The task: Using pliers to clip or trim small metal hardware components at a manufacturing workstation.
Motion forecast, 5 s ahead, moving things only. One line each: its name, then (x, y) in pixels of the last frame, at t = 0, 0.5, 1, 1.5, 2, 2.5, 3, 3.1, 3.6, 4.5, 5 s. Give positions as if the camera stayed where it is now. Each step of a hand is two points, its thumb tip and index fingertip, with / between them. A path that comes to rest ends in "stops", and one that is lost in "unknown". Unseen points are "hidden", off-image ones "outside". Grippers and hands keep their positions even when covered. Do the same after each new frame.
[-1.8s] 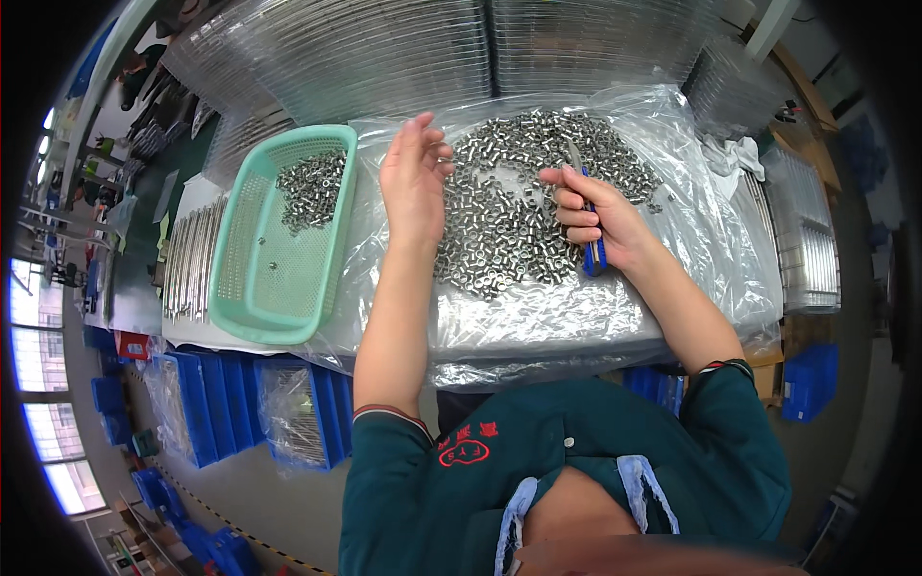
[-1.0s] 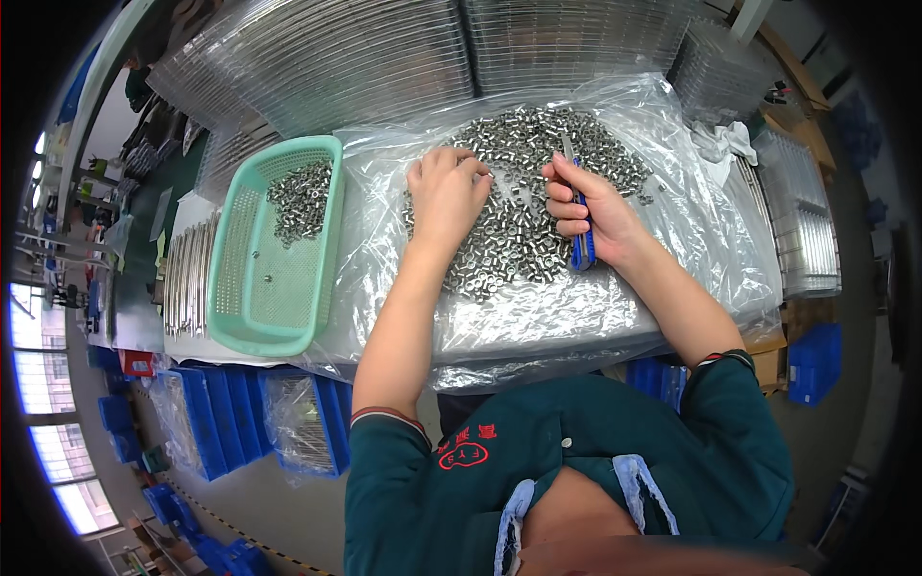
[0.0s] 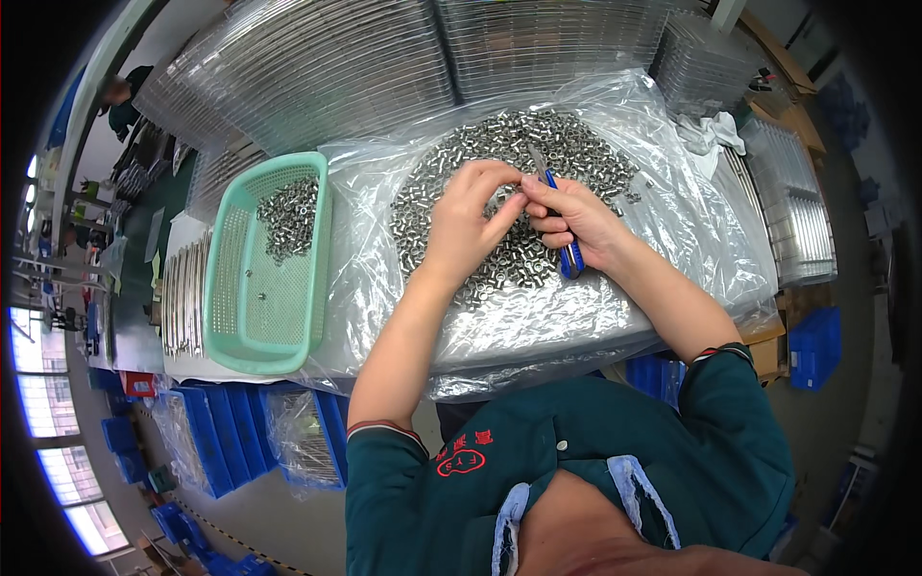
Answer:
left hand: (523, 192)/(517, 175) (501, 178)/(496, 168) (517, 191)/(515, 176) (508, 182)/(517, 172) (515, 191)/(514, 173) (518, 192)/(513, 176) (388, 149)/(403, 134) (316, 169)/(343, 143) (462, 189)/(463, 181) (518, 196)/(514, 176) (515, 193)/(513, 175)

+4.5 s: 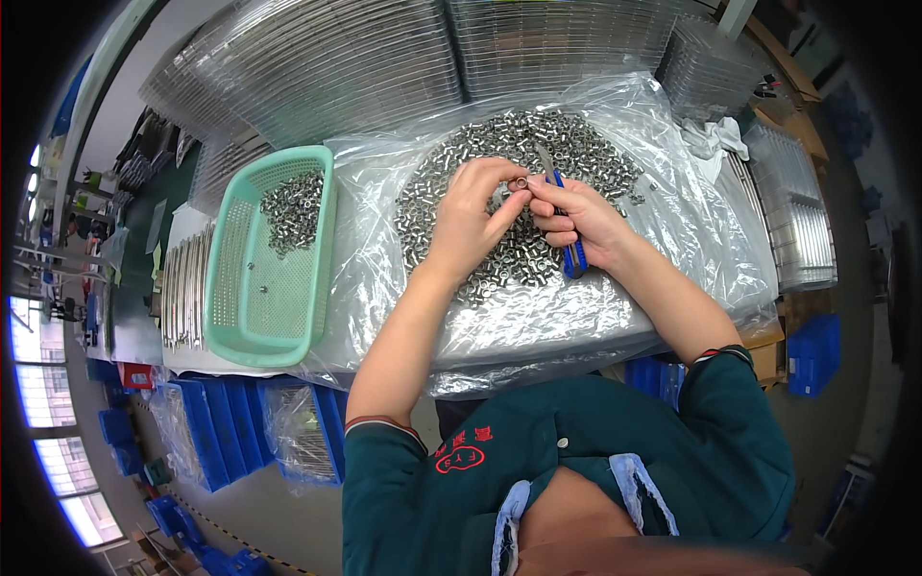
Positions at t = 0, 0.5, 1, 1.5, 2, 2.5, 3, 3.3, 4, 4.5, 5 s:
blue utility knife: (565, 217) (563, 216) (564, 215) (566, 216) (564, 217) (564, 218) (563, 215) (564, 214) (563, 216) (564, 208) (549, 191)
small metal sleeve: (521, 183) (519, 181) (524, 182) (533, 178) (526, 184) (523, 181) (524, 181) (524, 182) (491, 162) hidden hidden
left hand: (523, 195)/(520, 175) (520, 192)/(519, 174) (525, 194)/(522, 175) (498, 183)/(484, 161) (527, 196)/(521, 176) (523, 190)/(517, 174) (524, 191)/(515, 167) (524, 193)/(515, 170) (487, 168)/(484, 156) (348, 149)/(373, 133) (264, 161)/(273, 142)
right hand: (534, 179)/(528, 193) (537, 176)/(536, 191) (537, 173)/(539, 190) (541, 169)/(524, 187) (538, 174)/(534, 192) (537, 178)/(531, 188) (535, 179)/(519, 181) (537, 177)/(524, 182) (540, 169)/(518, 186) (544, 165)/(518, 170) (532, 192)/(534, 176)

